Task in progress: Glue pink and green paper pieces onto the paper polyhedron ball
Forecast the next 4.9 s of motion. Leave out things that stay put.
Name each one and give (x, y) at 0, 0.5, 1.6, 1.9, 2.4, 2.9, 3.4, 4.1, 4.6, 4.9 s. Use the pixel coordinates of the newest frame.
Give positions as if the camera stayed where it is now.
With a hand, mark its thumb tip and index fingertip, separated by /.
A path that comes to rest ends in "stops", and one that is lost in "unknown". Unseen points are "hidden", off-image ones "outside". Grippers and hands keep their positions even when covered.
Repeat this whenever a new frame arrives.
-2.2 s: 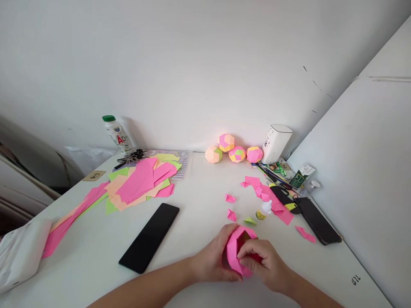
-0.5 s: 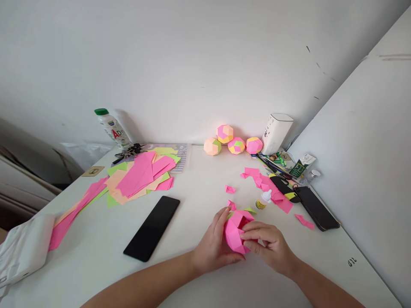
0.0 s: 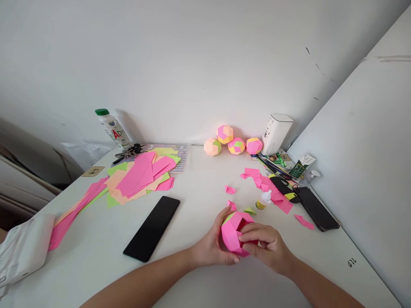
open pink paper polyhedron ball: (237, 234) (237, 237) (232, 226) (230, 222) (230, 221) (231, 226) stops
small glue bottle with yellow label: (263, 200) (263, 200) (266, 192) (262, 185) (256, 187) (251, 193) (248, 196) (247, 198) (248, 200) (248, 201)
left hand: (236, 265)/(233, 205) (236, 269)/(235, 213) (232, 249)/(232, 203) (227, 235)/(231, 202) (225, 233)/(232, 202) (226, 238)/(234, 203) (227, 239)/(235, 204) (227, 241)/(234, 205) (227, 244)/(235, 206) (227, 244)/(235, 206)
right hand: (244, 246)/(238, 243) (246, 247)/(239, 239) (261, 197)/(261, 186) (263, 190)/(263, 175) (255, 184)/(260, 179) (248, 188)/(253, 184) (246, 188)/(250, 185) (245, 189)/(249, 188) (244, 191)/(249, 190) (244, 192)/(249, 191)

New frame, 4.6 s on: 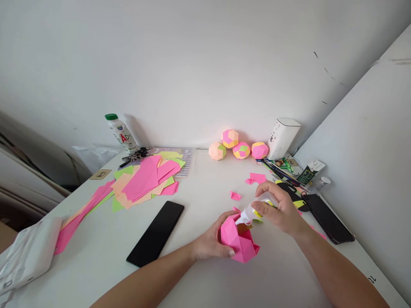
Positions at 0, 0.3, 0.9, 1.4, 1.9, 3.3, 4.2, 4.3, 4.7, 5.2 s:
small glue bottle with yellow label: (256, 210) (256, 211) (257, 211) (256, 211) (258, 211) (257, 210) (255, 213) (256, 214) (254, 213) (266, 184)
right hand: (252, 200)/(257, 199) (252, 201)/(257, 200) (252, 202)/(258, 202) (252, 199)/(258, 200) (253, 198)/(260, 201) (251, 196)/(259, 200) (250, 198)/(258, 202) (250, 199)/(258, 203) (249, 196)/(258, 201) (272, 176)/(267, 186)

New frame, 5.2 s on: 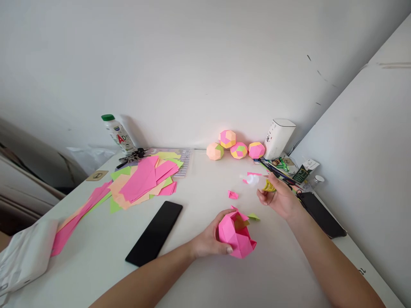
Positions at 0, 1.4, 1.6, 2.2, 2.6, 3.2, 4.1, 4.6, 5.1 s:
open pink paper polyhedron ball: (236, 234) (225, 213) (230, 222) (231, 244) (230, 241) (231, 249) (224, 225) stops
small glue bottle with yellow label: (262, 183) (268, 201) (268, 201) (268, 201) (268, 201) (268, 201) (276, 215) (271, 219) (270, 221)
left hand: (231, 253)/(238, 213) (223, 219)/(224, 200) (218, 222)/(236, 211) (214, 243)/(243, 234) (213, 240)/(243, 226) (213, 252)/(245, 234) (204, 220)/(233, 212) (205, 218)/(235, 210) (207, 219)/(236, 210)
right hand: (268, 175)/(264, 184) (283, 207)/(284, 198) (261, 220)/(257, 215) (252, 225)/(246, 227) (250, 227)/(241, 224) (275, 215)/(270, 213) (271, 222)/(272, 208) (266, 226)/(266, 213) (265, 229)/(266, 216)

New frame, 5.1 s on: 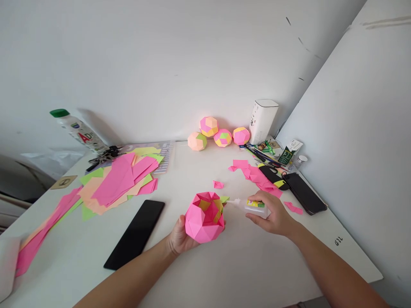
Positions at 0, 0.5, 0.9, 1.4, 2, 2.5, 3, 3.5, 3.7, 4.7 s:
open pink paper polyhedron ball: (205, 217) (206, 218) (206, 218) (206, 218) (206, 218) (206, 219) (206, 219) (206, 219) (206, 219) (210, 227)
small glue bottle with yellow label: (253, 206) (253, 207) (254, 206) (253, 206) (253, 205) (253, 202) (256, 200) (255, 201) (258, 198) (252, 193)
left hand: (182, 214)/(217, 199) (182, 214)/(217, 199) (182, 215)/(217, 200) (183, 215)/(217, 199) (183, 215)/(217, 200) (182, 215)/(217, 200) (182, 215)/(217, 200) (182, 215)/(217, 201) (182, 215)/(217, 200) (187, 229)/(223, 208)
right hand: (248, 214)/(248, 202) (247, 216)/(248, 203) (249, 212)/(249, 201) (248, 211)/(250, 200) (248, 210)/(250, 200) (250, 205)/(251, 198) (252, 199)/(253, 196) (251, 199)/(252, 197) (254, 196)/(255, 195) (248, 200)/(251, 189)

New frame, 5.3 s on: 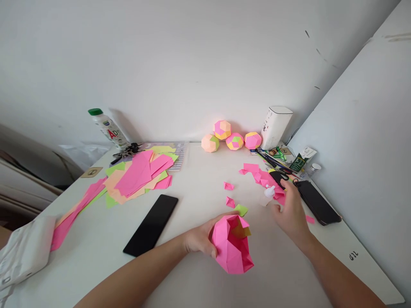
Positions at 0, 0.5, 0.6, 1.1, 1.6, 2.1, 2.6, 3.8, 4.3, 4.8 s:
open pink paper polyhedron ball: (232, 244) (233, 255) (233, 258) (232, 254) (233, 232) (234, 235) stops
folded green paper piece: (241, 210) (247, 219) (248, 221) (248, 223) (247, 228) (241, 230) (241, 231) (241, 234) stops
left hand: (216, 257)/(243, 214) (214, 271)/(245, 224) (213, 274)/(246, 226) (214, 264)/(245, 227) (223, 253)/(236, 206) (225, 256)/(237, 208) (225, 255)/(237, 207) (224, 258)/(236, 209) (223, 252)/(236, 209) (233, 243)/(238, 213)
right hand: (276, 202)/(278, 182) (252, 217)/(248, 223) (253, 216)/(250, 224) (249, 220)/(254, 225) (253, 225)/(254, 230) (245, 232)/(248, 236) (244, 234)/(250, 239) (243, 232)/(246, 237) (243, 236)/(245, 240) (243, 237)/(246, 242)

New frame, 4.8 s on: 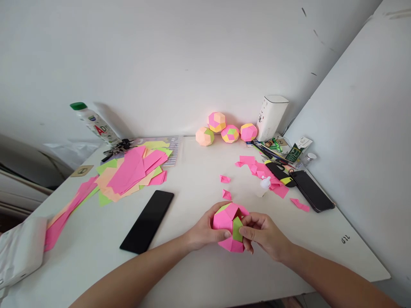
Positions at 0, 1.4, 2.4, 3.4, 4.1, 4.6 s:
folded green paper piece: (238, 228) (240, 227) (237, 219) (239, 221) (239, 218) (238, 216)
left hand: (230, 234)/(234, 205) (236, 238)/(235, 206) (229, 230)/(228, 197) (225, 242)/(228, 197) (238, 248)/(228, 201) (238, 242)/(227, 200)
right hand: (239, 228)/(242, 232) (236, 226)/(240, 236) (238, 226)/(240, 233) (238, 230)/(249, 239) (236, 227)/(244, 238) (234, 230)/(237, 234)

